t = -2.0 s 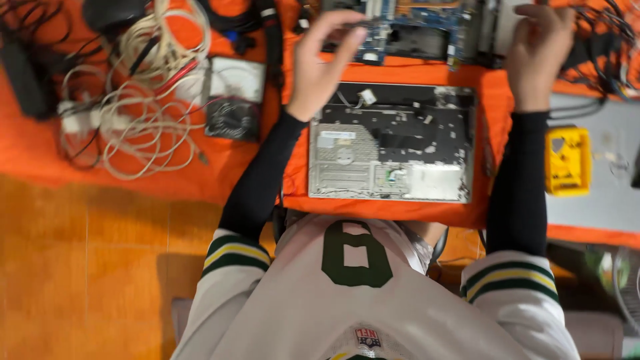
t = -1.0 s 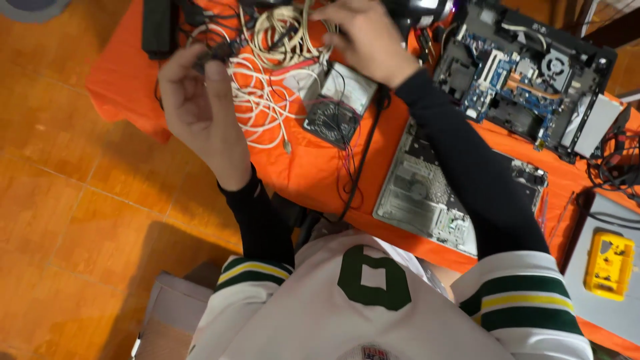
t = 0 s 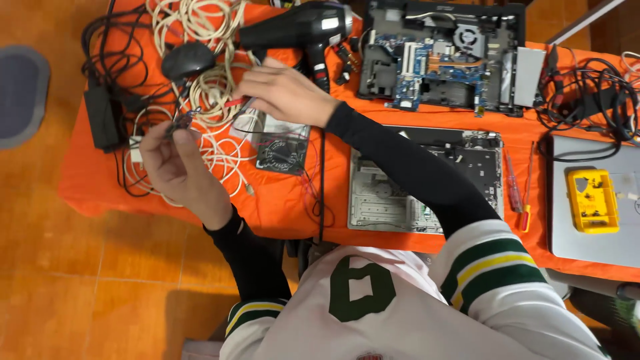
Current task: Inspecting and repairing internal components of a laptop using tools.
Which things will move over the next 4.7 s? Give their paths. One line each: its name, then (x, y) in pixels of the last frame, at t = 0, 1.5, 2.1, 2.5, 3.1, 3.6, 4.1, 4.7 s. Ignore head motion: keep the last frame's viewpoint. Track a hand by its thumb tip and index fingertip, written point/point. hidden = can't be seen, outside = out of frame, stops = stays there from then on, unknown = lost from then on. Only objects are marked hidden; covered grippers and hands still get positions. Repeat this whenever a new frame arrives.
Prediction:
small blue circuit board: (180, 123) (409, 149) (399, 144) (396, 141) (396, 144) (394, 143) (392, 143) (395, 150)
red and black multimeter probes: (240, 101) (457, 144) (453, 135) (446, 136) (443, 143) stops
left hand: (183, 132)/(170, 125) (420, 155)/(423, 143) (411, 149)/(410, 143) (408, 144)/(405, 140) (408, 148)/(409, 144) (410, 149)/(410, 143) (408, 149)/(410, 143) (414, 158)/(414, 150)
right hand: (249, 111)/(237, 96) (450, 150)/(461, 141) (464, 144)/(462, 131) (460, 147)/(445, 147) (451, 143)/(441, 154) (444, 144)/(435, 158) (436, 147)/(436, 149) (428, 152)/(431, 148)

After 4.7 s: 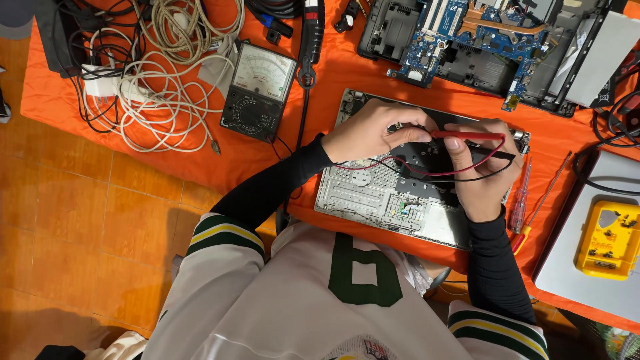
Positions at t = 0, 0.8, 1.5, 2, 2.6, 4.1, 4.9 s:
red and black multimeter probes: (468, 137) (471, 127) (465, 129) (455, 130) (452, 146) (458, 144) (447, 135)
left hand: (427, 143)/(432, 131) (425, 135)/(430, 126) (429, 137)/(430, 128) (423, 136)/(427, 127) (417, 144)/(423, 134) (423, 148)/(427, 140) (412, 136)/(416, 128)
right hand: (448, 139)/(455, 133) (463, 141)/(462, 130) (462, 143)/(462, 133) (453, 145)/(451, 132) (433, 149)/(442, 130) (439, 150)/(444, 135) (432, 144)/(437, 131)

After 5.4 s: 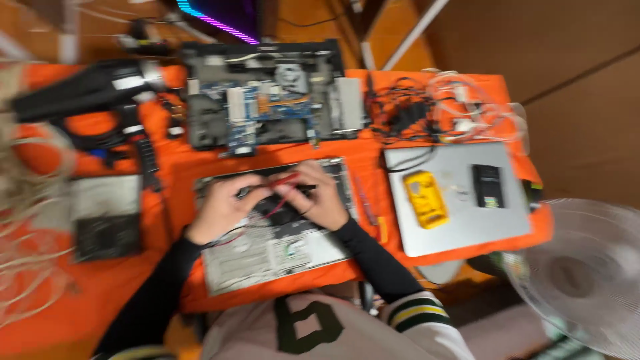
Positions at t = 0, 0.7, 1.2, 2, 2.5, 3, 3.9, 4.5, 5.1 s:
small blue circuit board: (252, 188) (262, 191) (265, 174) outside outside (112, 220) (263, 160) (264, 168) (265, 172)
red and black multimeter probes: (284, 181) (299, 187) (293, 175) hidden hidden hidden outside stops
left hand: (268, 193)/(269, 186) (280, 194)/(282, 185) (278, 178)/(280, 170) outside outside (83, 221)/(86, 220) (259, 171)/(261, 153) (251, 176)/(257, 164) (252, 178)/(259, 167)
right hand: (281, 191)/(281, 180) (291, 190)/(290, 181) (304, 170)/(303, 162) (97, 132)/(123, 135) unknown

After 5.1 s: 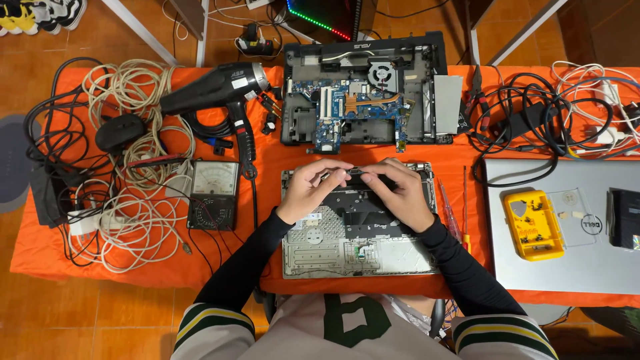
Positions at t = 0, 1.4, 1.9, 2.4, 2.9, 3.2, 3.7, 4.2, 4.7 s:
left hand: (341, 177)/(349, 167) (338, 176)/(344, 168) (338, 177)/(342, 169) (337, 176)/(341, 169) (336, 176)/(341, 169) (336, 177)/(341, 167) (336, 175)/(341, 169) (335, 176)/(340, 169) (332, 172)/(334, 157)

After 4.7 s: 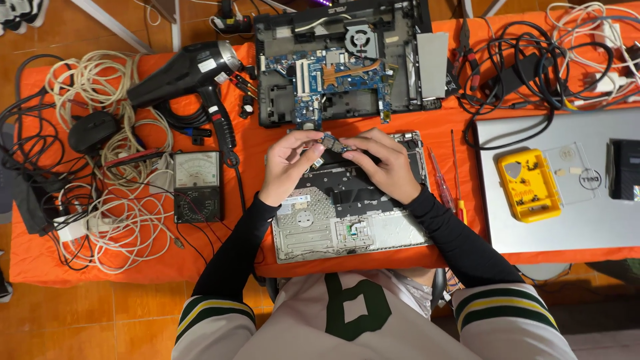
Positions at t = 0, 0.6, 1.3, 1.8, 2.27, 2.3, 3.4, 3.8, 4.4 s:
small blue circuit board: (334, 144) (331, 143) (329, 143) (328, 144) (330, 145) (330, 144) (334, 153) (332, 156) (373, 116)
left hand: (319, 151)/(321, 134) (319, 149)/(322, 130) (318, 148)/(319, 133) (318, 149)/(319, 133) (318, 149)/(322, 133) (319, 149)/(322, 133) (327, 157)/(325, 126) (325, 158)/(320, 120) (316, 146)/(320, 122)
right hand: (348, 156)/(347, 140) (344, 160)/(345, 143) (350, 151)/(354, 146) (349, 155)/(354, 149) (346, 159)/(352, 154) (346, 159)/(352, 153) (338, 177)/(340, 137) (337, 181)/(339, 138) (368, 143)/(380, 105)

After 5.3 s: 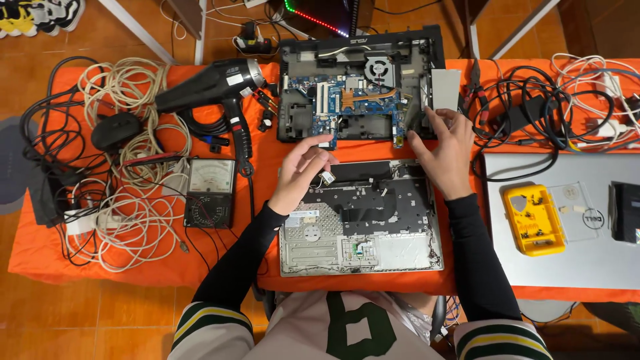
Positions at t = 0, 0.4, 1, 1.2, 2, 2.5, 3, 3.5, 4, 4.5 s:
small blue circuit board: (414, 116) (410, 118) (390, 122) stops
left hand: (324, 156)/(331, 138) (308, 141)/(312, 124) (308, 186)/(308, 175) (311, 186)/(310, 180) (307, 185)/(309, 168) (313, 179)/(308, 172) (313, 180)/(308, 170) (287, 164)/(286, 151) (134, 170)/(115, 157) (122, 151)/(118, 155)
right hand: (410, 136)/(427, 110) (416, 131)/(430, 112) (433, 124)/(430, 109) (430, 121)/(429, 110) (428, 128)/(423, 117) (424, 125)/(421, 117) (426, 131)/(422, 120) (422, 131)/(417, 120) (411, 131)/(406, 122) (396, 132)/(396, 122)

